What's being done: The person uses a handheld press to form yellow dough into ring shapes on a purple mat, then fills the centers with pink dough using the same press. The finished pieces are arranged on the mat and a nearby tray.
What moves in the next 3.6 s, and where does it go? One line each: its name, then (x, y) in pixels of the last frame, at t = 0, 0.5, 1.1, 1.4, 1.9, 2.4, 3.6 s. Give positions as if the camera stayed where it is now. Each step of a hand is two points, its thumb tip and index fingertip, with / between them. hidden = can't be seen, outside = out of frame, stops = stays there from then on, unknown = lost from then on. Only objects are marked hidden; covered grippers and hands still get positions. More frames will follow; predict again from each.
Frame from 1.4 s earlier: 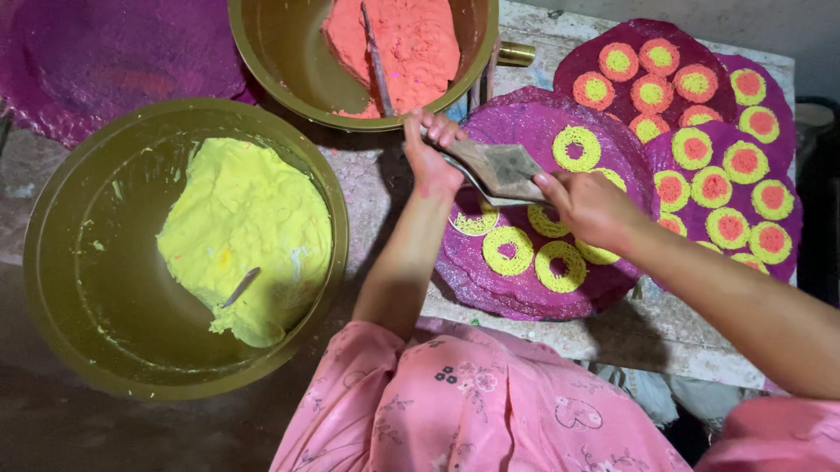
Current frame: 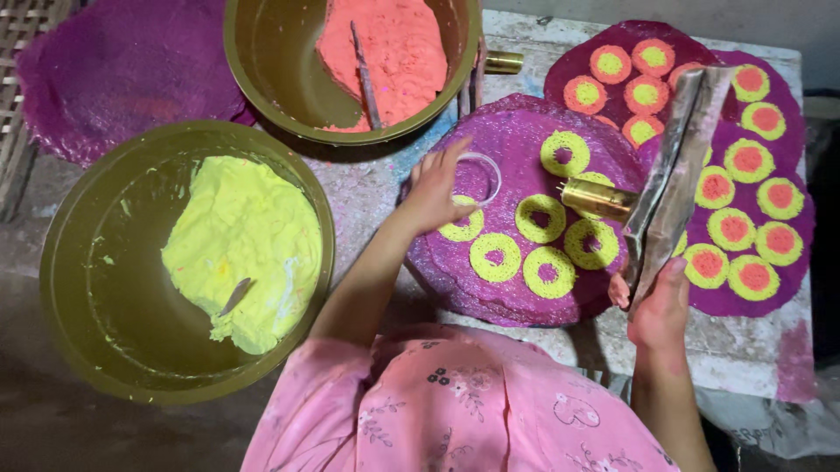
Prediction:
metal hand press: (663, 197) (485, 321) (350, 389) (270, 293) (130, 298) (131, 303) (230, 271)
white plastic ring: (475, 180) (507, 169) (507, 169) (507, 169) (507, 169) hidden hidden
small dough knife: (235, 296) (235, 296) (235, 296) (248, 288) (264, 279) hidden (196, 291)
left hand: (478, 212)/(469, 139) (506, 356)/(522, 323) (286, 370)/(305, 359) (240, 325)/(259, 308) (159, 282)/(97, 268) (158, 282)/(88, 272) (259, 275)/(222, 237)
right hand: (682, 263)/(627, 258) (541, 362)/(568, 315) (425, 395)/(444, 357) (329, 196)/(299, 191) (298, 277)/(299, 270) (260, 276)/(272, 274) (267, 265)/(234, 259)

